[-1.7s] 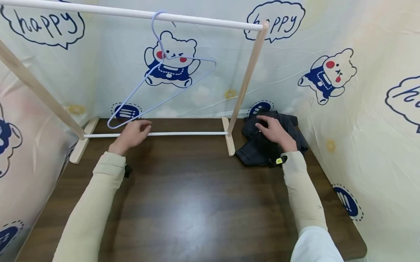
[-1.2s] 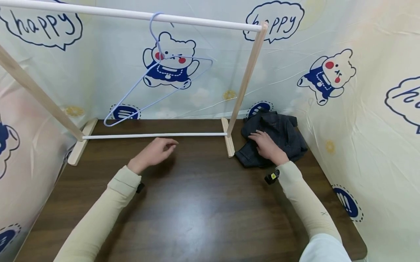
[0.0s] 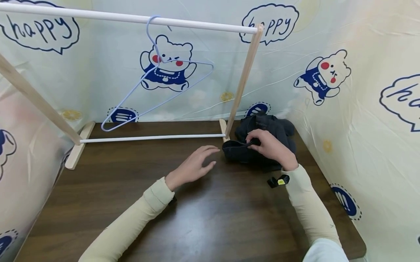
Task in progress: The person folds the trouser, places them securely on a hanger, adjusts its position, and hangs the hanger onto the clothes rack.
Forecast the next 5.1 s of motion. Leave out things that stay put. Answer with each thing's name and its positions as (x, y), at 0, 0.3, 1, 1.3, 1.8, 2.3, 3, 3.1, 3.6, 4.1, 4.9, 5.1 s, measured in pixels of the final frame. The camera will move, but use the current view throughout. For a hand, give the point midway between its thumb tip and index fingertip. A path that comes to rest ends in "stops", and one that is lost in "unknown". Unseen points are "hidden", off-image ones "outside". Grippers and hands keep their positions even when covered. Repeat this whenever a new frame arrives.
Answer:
dark gray trousers: (264, 138) (264, 136) (256, 151) (253, 152) (253, 155) (255, 156) (257, 159) (255, 160) (251, 160) (246, 159) (239, 160) (236, 163)
left hand: (211, 157) (221, 153) (219, 177) (218, 181) (215, 166) (215, 171) (221, 166) (221, 166) (215, 161) (204, 155) (181, 146) (180, 147)
right hand: (242, 145) (237, 155) (244, 137) (246, 137) (248, 164) (243, 189) (236, 159) (237, 156) (251, 150) (256, 150) (273, 153) (267, 168)

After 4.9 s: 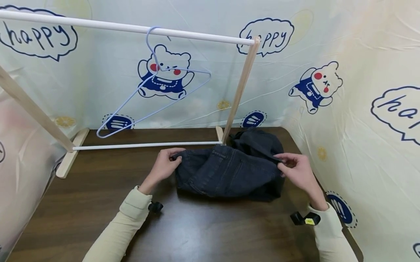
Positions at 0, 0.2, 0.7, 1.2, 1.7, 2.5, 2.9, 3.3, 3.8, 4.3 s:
dark gray trousers: (238, 169) (234, 171) (234, 173) (230, 175) (230, 175) (234, 175) (232, 172) (228, 176) (225, 179) (223, 178)
left hand: (178, 154) (178, 156) (178, 160) (179, 162) (178, 162) (175, 161) (167, 155) (159, 153) (150, 155) (153, 155)
right hand: (271, 161) (264, 176) (256, 185) (228, 152) (227, 156) (252, 143) (268, 150) (280, 164) (286, 186) (272, 167)

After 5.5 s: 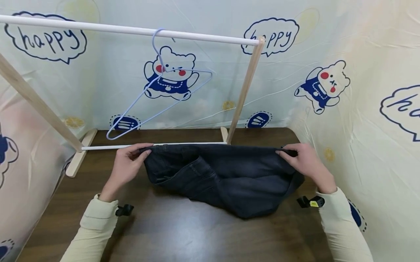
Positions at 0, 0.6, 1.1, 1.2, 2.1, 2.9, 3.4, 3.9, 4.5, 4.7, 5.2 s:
dark gray trousers: (226, 175) (207, 186) (208, 191) (209, 193) (207, 201) (199, 203) (198, 206) (191, 204) (184, 203) stops
left hand: (144, 149) (119, 146) (129, 162) (131, 163) (117, 167) (107, 173) (105, 176) (89, 170) (72, 173) (77, 175) (89, 178)
right hand: (273, 155) (265, 166) (265, 171) (267, 173) (271, 178) (263, 184) (262, 190) (270, 193) (277, 170) (268, 174) (258, 184)

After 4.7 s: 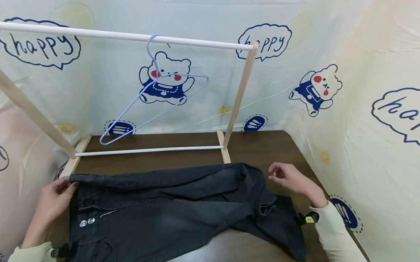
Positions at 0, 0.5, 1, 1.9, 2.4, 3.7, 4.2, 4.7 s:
dark gray trousers: (178, 207) (178, 208) (178, 207) (170, 207) (168, 207) (160, 211) stops
left hand: (70, 183) (83, 185) (70, 186) (47, 184) (54, 184) (38, 190) (42, 188) (38, 185)
right hand: (264, 177) (255, 187) (262, 186) (273, 168) (258, 180) (278, 181) (289, 190) (305, 168)

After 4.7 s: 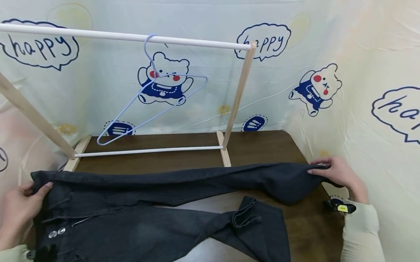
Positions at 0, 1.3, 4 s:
dark gray trousers: (161, 211) (157, 208) (161, 194)
left hand: (37, 186) (42, 194) (44, 179)
right hand: (305, 168) (295, 172) (294, 164)

